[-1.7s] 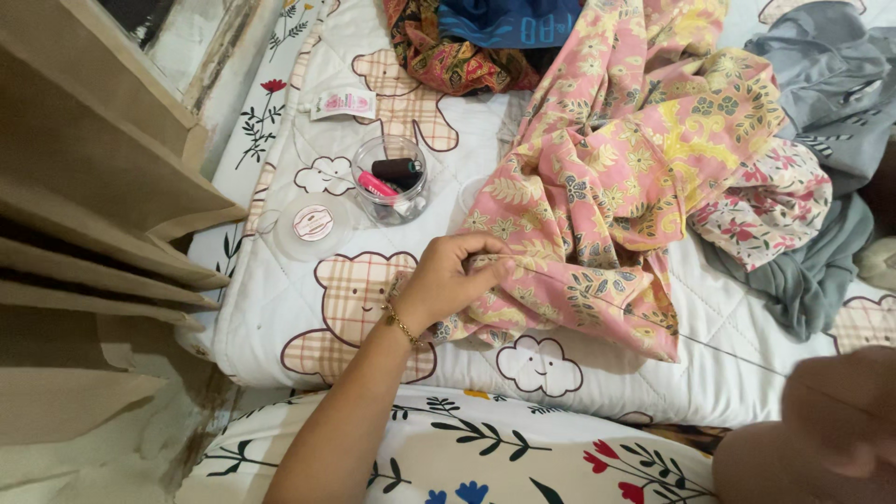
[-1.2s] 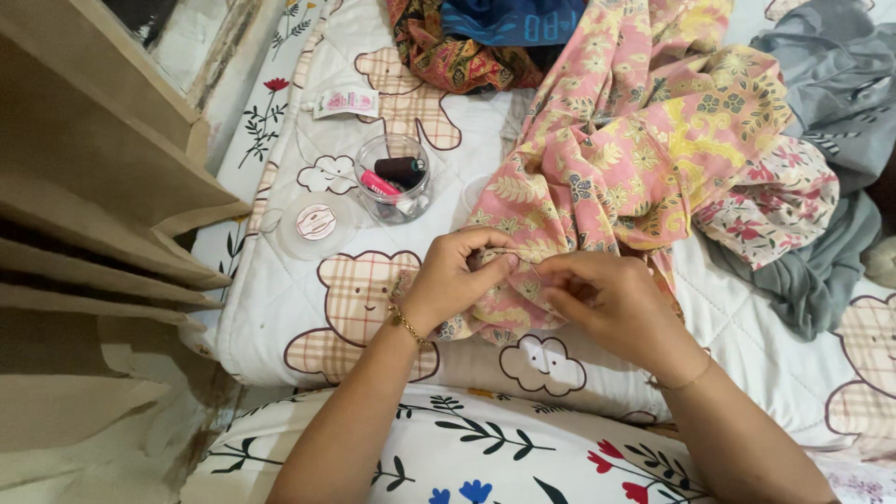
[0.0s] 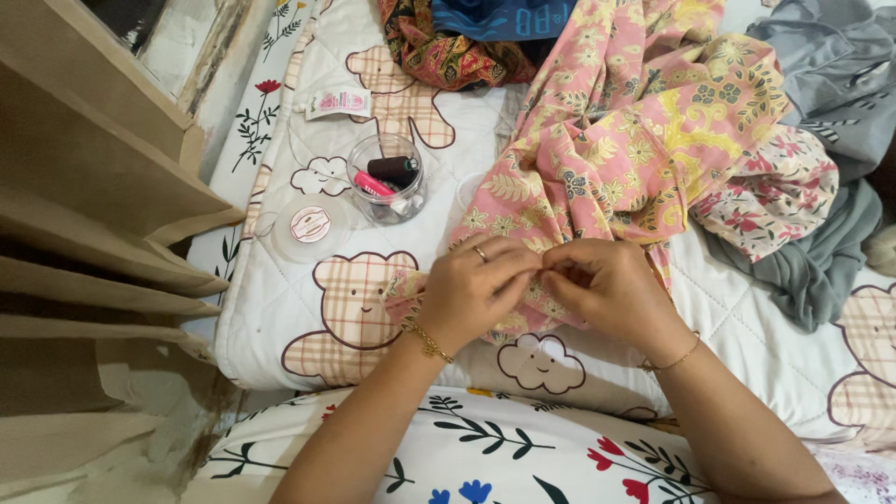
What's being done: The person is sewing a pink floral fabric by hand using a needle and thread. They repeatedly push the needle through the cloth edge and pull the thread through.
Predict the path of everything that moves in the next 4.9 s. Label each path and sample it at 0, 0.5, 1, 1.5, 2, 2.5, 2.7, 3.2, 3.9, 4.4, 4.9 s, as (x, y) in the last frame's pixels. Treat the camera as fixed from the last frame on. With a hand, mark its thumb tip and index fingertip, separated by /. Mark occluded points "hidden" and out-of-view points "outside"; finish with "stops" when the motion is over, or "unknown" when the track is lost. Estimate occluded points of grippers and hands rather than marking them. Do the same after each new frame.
sewing needle with dark thread: (540, 266) (541, 251) (610, 215) (753, 159) (777, 161) (624, 208) (550, 262) (552, 271) (544, 272) (546, 276) (538, 262)
right hand: (547, 280)/(544, 272) (551, 260)/(545, 252) (631, 200)/(629, 203) (790, 145)/(782, 153) (805, 157)/(815, 146) (646, 206)/(633, 201) (573, 262)/(567, 254) (568, 273)/(560, 269) (559, 280)/(551, 277) (559, 282)/(552, 267) (544, 280)/(545, 270)

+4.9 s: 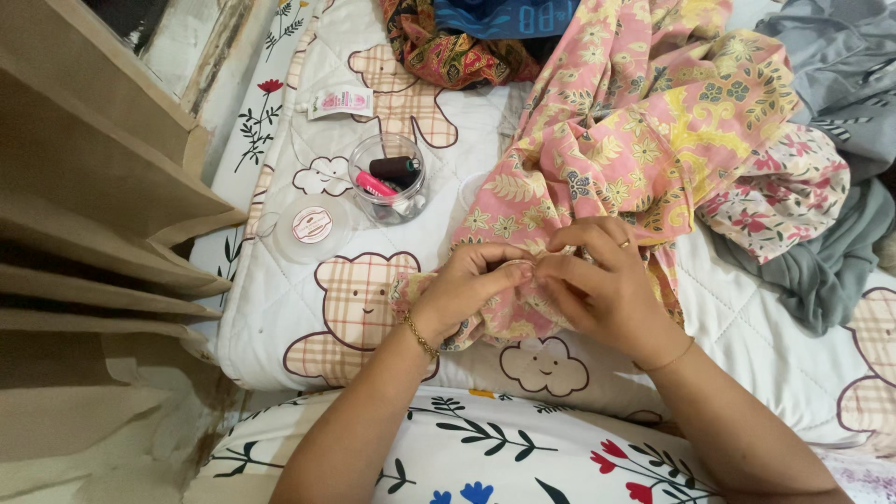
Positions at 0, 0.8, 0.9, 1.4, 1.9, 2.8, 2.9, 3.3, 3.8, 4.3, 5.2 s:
sewing needle with dark thread: (536, 263) hidden hidden hidden (575, 313) (589, 238) (569, 248) (545, 249) (547, 252) (546, 250) (562, 245)
left hand: (525, 269)/(537, 269) (517, 258)/(522, 262) (517, 258)/(521, 262) (532, 293)/(533, 286) (528, 334)/(530, 323) (527, 262)/(529, 248) (527, 263)/(532, 249) (530, 266)/(533, 245) (527, 265)/(533, 245) (532, 265)/(534, 250) (535, 274)/(540, 256)
right hand: (543, 281)/(543, 271) (874, 352)/(854, 324) (856, 344)/(838, 318) (696, 298)/(677, 283) (589, 334)/(560, 314) (614, 245)/(596, 236) (596, 262)/(575, 246) (561, 273)/(542, 238) (563, 269)/(550, 243) (559, 261)/(554, 245) (577, 245)/(578, 239)

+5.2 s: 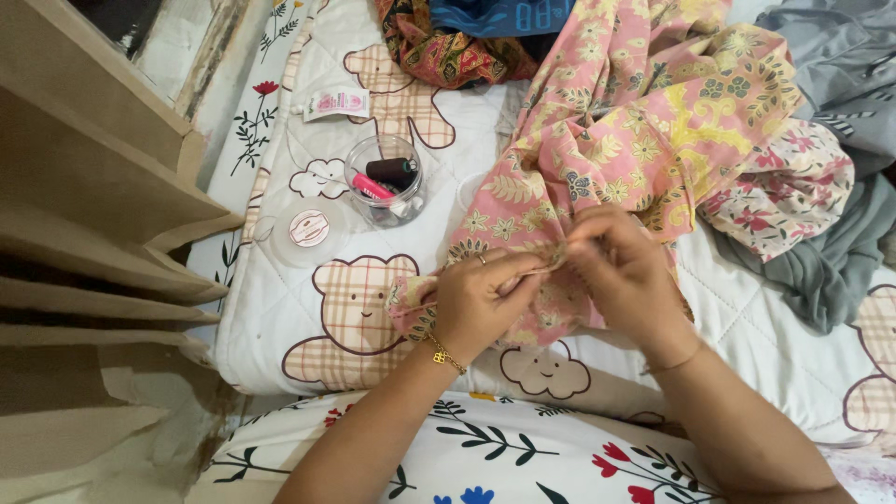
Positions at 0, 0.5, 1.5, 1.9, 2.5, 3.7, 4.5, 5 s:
sewing needle with dark thread: (563, 246) (789, 158) (615, 240) (559, 276) (556, 275) (542, 258) hidden hidden
left hand: (535, 276)/(540, 258) (535, 273)/(543, 261) (553, 292)/(551, 279) (547, 289)/(547, 280) (541, 289)/(543, 276) (532, 269)/(540, 266) (532, 269)/(536, 260) (534, 270)/(535, 259)
right hand: (578, 246)/(579, 240) (836, 148)/(822, 155) (641, 237)/(633, 239) (589, 278)/(568, 264) (584, 275)/(568, 269) (556, 274)/(548, 253) (797, 354)/(792, 342) (827, 452)/(818, 466)

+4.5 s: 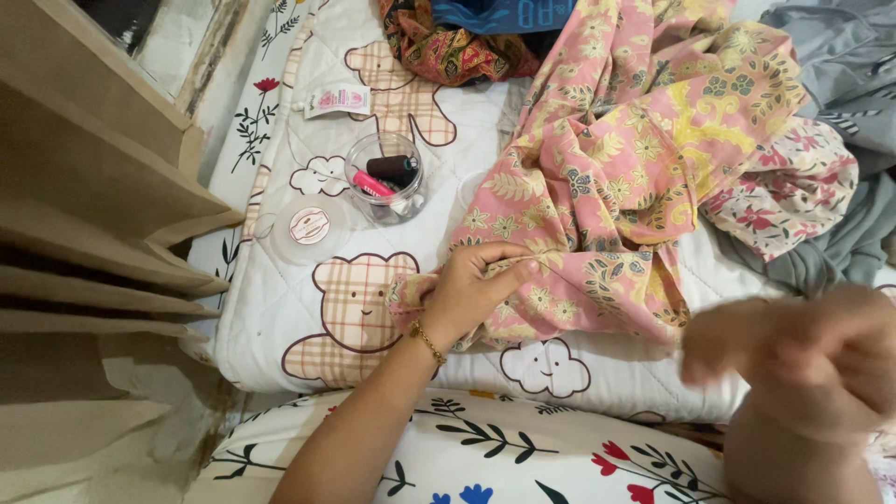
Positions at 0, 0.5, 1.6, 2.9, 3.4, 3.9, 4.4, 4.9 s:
sewing needle with dark thread: hidden hidden (560, 286) (556, 272) (711, 182) (769, 164) (773, 154) (559, 271)
left hand: (532, 269)/(536, 260) (534, 270)/(534, 259) (531, 272)/(531, 256) (547, 289)/(554, 280) (543, 283)/(546, 272) stops
right hand: (799, 357)/(794, 345) (830, 456)/(820, 470) (572, 302)/(566, 287) (570, 273)/(560, 269) (745, 162)/(738, 166) (793, 156)/(804, 155) (795, 153)/(798, 151) (575, 270)/(560, 267)

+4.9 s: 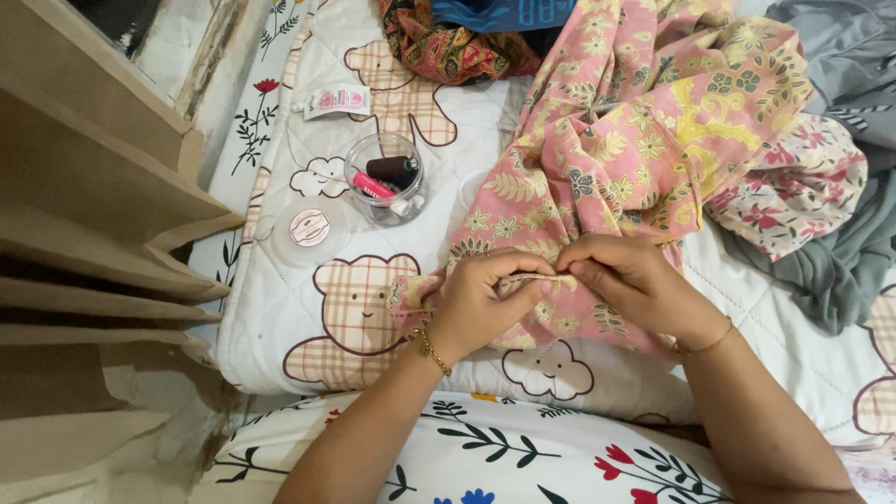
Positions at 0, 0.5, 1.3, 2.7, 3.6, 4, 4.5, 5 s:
sewing needle with dark thread: (559, 270) (558, 275) (573, 283) (563, 276) (552, 266) (542, 262) (748, 326) (669, 225)
left hand: (546, 287)/(550, 273) (545, 285)/(542, 269) (553, 291)/(551, 281) (544, 284)/(555, 281) (535, 271)/(546, 268) (531, 269)/(541, 265) (532, 266)/(536, 263) (519, 251)/(524, 253)
right hand: (575, 269)/(560, 266) (584, 280)/(566, 267) (601, 285)/(584, 276) (581, 283)/(565, 262) (565, 274)/(552, 249) (555, 279)/(548, 265) outside/(831, 336) (776, 218)/(754, 209)

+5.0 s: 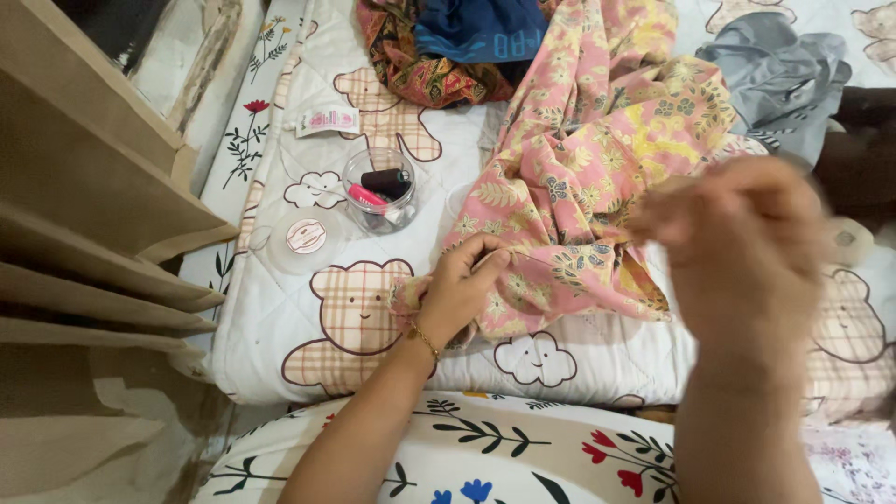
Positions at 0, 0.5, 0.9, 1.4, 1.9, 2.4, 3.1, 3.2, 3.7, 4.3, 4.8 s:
pink floral fabric: (585, 179) (571, 166) (585, 165) (580, 173) stops
sewing needle with dark thread: (637, 224) (526, 201) (516, 219) (518, 225) (518, 226) (518, 221) (539, 221) (536, 225) (640, 178) (542, 216) (647, 197)
left hand: (506, 255)/(511, 257) (473, 174)/(479, 177) (497, 223)/(502, 221) (502, 225)/(503, 223) (502, 223)/(505, 219) (503, 222)/(506, 208) (519, 236)/(524, 228) (527, 246)/(533, 236) (529, 243)/(534, 238) (538, 248)/(542, 239) (538, 256)/(540, 246)
right hand: (722, 215)/(704, 209) (541, 206)/(531, 194) (532, 225)/(521, 217) (541, 243)/(526, 226) (542, 245)/(529, 229) (543, 242)/(529, 224) (551, 221)/(549, 213) (551, 225)/(546, 217) (646, 182)/(635, 187) (555, 228)/(545, 228) (675, 171)/(672, 177)

